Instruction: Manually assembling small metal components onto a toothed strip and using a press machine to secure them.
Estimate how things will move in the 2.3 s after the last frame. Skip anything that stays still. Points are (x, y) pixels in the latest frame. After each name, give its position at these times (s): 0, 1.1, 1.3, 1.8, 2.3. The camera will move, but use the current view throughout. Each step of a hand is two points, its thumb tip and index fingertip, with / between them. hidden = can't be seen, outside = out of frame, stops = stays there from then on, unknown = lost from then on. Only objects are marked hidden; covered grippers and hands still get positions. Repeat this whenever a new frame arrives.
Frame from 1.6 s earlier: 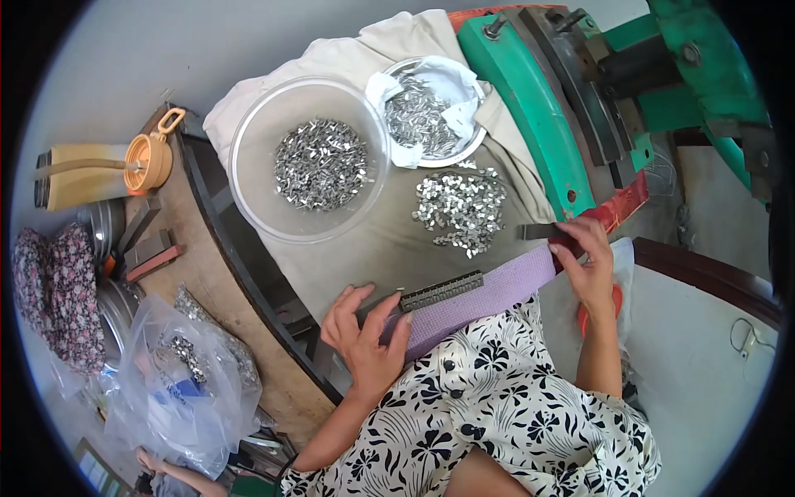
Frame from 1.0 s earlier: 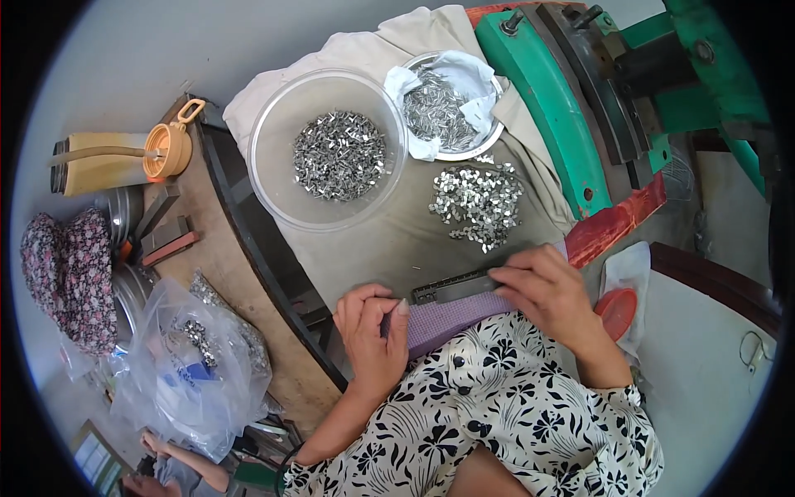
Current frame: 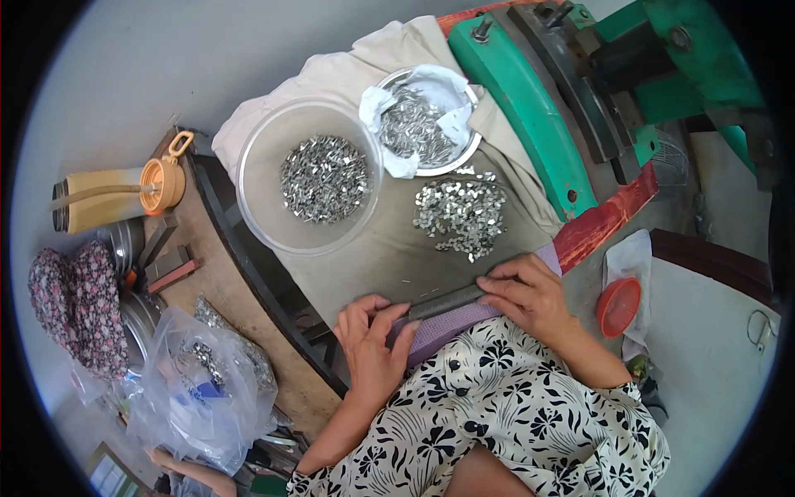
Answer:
toothed metal strip: (446, 306) (618, 179) (614, 174) (591, 126) (588, 121)
flat dark metal bar: (446, 299) (629, 177) (626, 172) (603, 123) (600, 117)
left hand: (411, 328)/(401, 312) (610, 153)/(611, 146) (606, 175)/(622, 156) (583, 182)/(613, 149) (589, 182)/(616, 149)
right hand: (486, 300)/(485, 279) (636, 220)/(648, 211) (631, 213)/(644, 202) (617, 161)/(614, 138) (602, 104)/(595, 99)

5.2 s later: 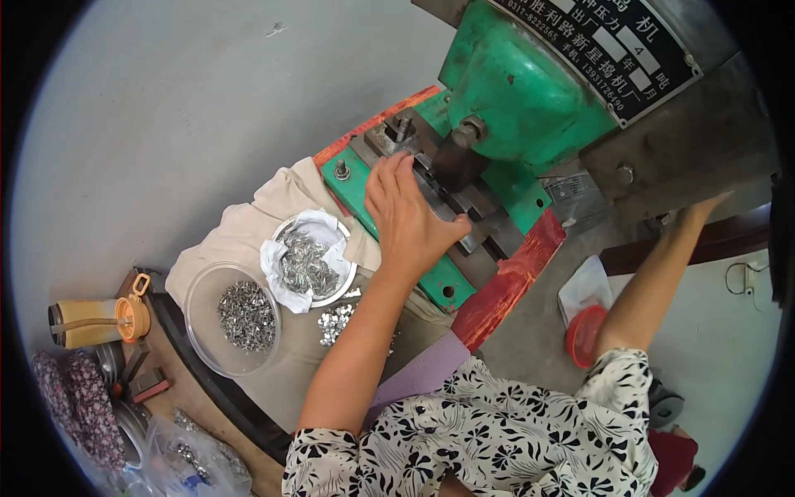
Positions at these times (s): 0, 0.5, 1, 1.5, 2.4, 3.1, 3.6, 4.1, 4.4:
toothed metal strip: (442, 209) (444, 230) (456, 224) (450, 248) (340, 316) (202, 296) (388, 396) stops
flat dark metal bar: (445, 206) (446, 226) (459, 220) (451, 244) (338, 312) (356, 309) (456, 323) (441, 331) (441, 331)
left hand: (451, 220)/(408, 160) (458, 249)/(415, 189) (468, 252)/(424, 181) (455, 273)/(436, 232) (304, 319)/(314, 297) (212, 333)/(208, 304) (384, 408)/(379, 400) (337, 403)/(329, 390) (337, 398)/(331, 391)
right hand: (718, 147)/(723, 140) (726, 134)/(725, 124) (504, 180)/(500, 178) (511, 233)/(513, 230) (389, 321)/(384, 295) (364, 318)/(356, 300) (467, 311)/(477, 298) (372, 393)/(364, 385) (368, 394)/(367, 389)

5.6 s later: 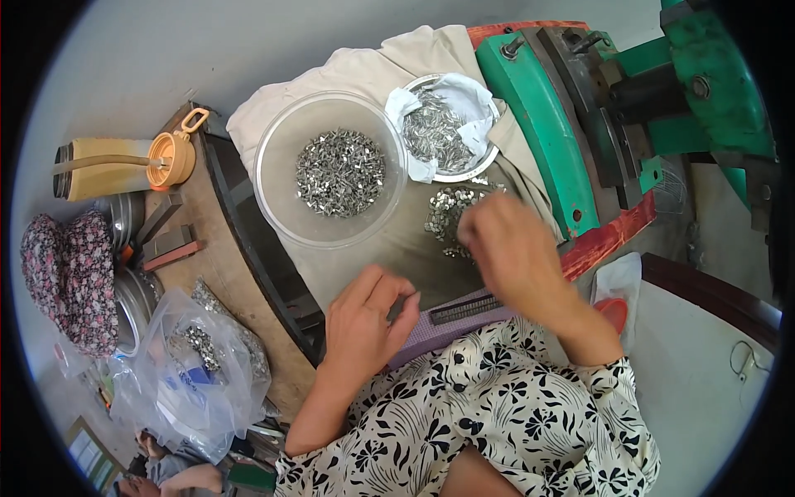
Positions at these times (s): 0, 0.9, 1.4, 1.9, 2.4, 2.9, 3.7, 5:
left hand: (407, 302)/(401, 295) (424, 293)/(431, 276) (439, 272)/(440, 262) (406, 293)/(406, 282) (411, 288)/(414, 278) (419, 292)/(427, 280) (425, 326)/(425, 319) (421, 245)/(421, 234)
right hand: (471, 238)/(473, 234) (497, 271)/(482, 249) (488, 280)/(486, 267) (461, 272)/(462, 265) (481, 273)/(482, 266) (460, 268)/(463, 260) (457, 271)/(453, 268) (472, 277)/(475, 269)

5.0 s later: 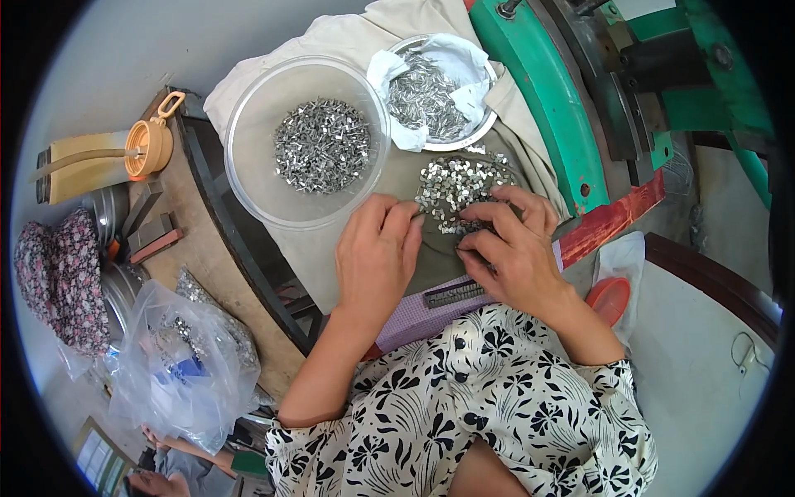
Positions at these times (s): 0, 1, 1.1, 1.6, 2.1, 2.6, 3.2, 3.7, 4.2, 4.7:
left hand: (413, 222)/(413, 209) (411, 263)/(411, 251) (416, 282)/(416, 270) (434, 311)/(437, 298) (438, 308)/(439, 294) (442, 309)/(437, 296) (454, 304)/(449, 292) (449, 313)/(441, 291) (439, 313)/(438, 292) (431, 290)/(433, 280)
right hand: (470, 255)/(472, 247) (478, 302)/(477, 294) (480, 304)/(477, 297) (490, 293)/(488, 284) (474, 300)/(470, 292) (476, 251)/(469, 242) (479, 258)/(478, 251) (479, 286)/(470, 274) (500, 257)/(491, 243) (464, 253)/(461, 245)

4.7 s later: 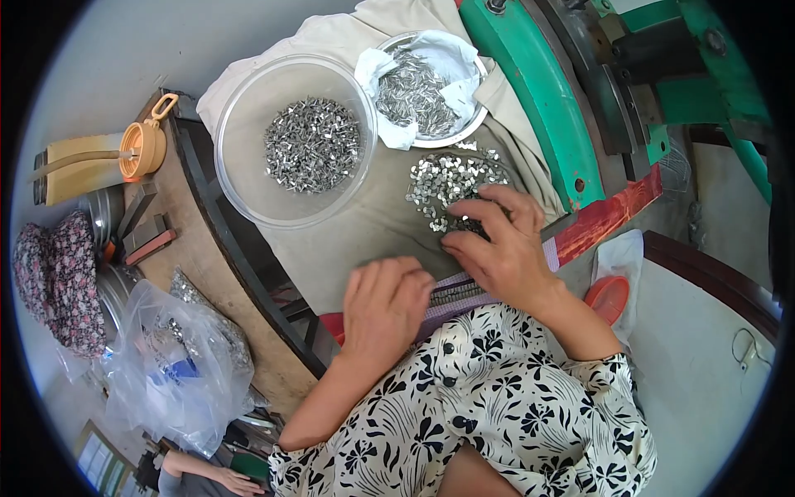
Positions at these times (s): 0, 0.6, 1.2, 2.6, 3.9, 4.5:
left hand: (423, 290)/(425, 280) (387, 283)/(394, 267) (394, 289)/(400, 274) (434, 306)/(432, 298) (424, 312)/(421, 292) (439, 303)/(435, 292)
right hand: (456, 252)/(453, 244) (464, 253)/(459, 247) (478, 283)/(482, 279) (465, 260)/(463, 251) (478, 264)/(475, 255) (471, 294)/(467, 286)

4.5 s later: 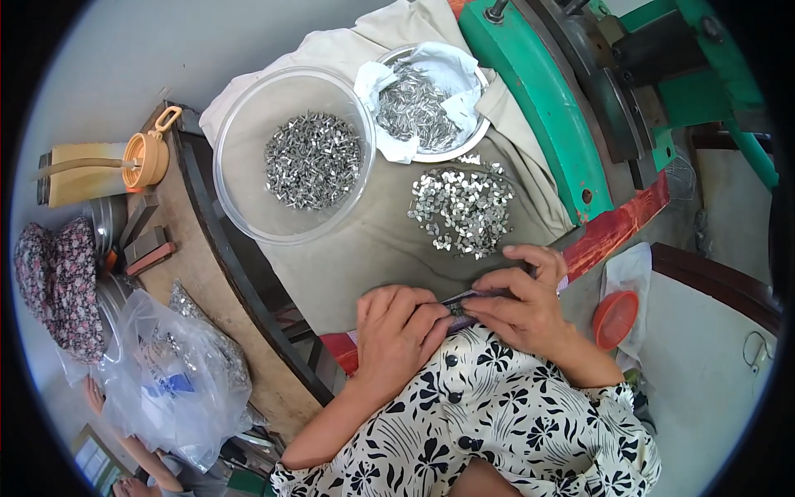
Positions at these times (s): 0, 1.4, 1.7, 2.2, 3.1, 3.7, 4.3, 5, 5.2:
left hand: (445, 324)/(440, 312) (451, 320)/(447, 309) (458, 317)/(458, 305) (454, 322)/(449, 310) (452, 323)/(446, 307) (456, 319)/(456, 307) (460, 320)/(457, 304) (423, 330)/(420, 311) (431, 328)/(430, 314)
right hand: (478, 314)/(473, 306) (469, 278)/(470, 271) (469, 282)/(472, 276) (485, 294)/(483, 287) (478, 287)/(481, 281) (484, 315)/(483, 309) (499, 309)/(496, 298) (472, 317)/(468, 313) (475, 317)/(472, 309)

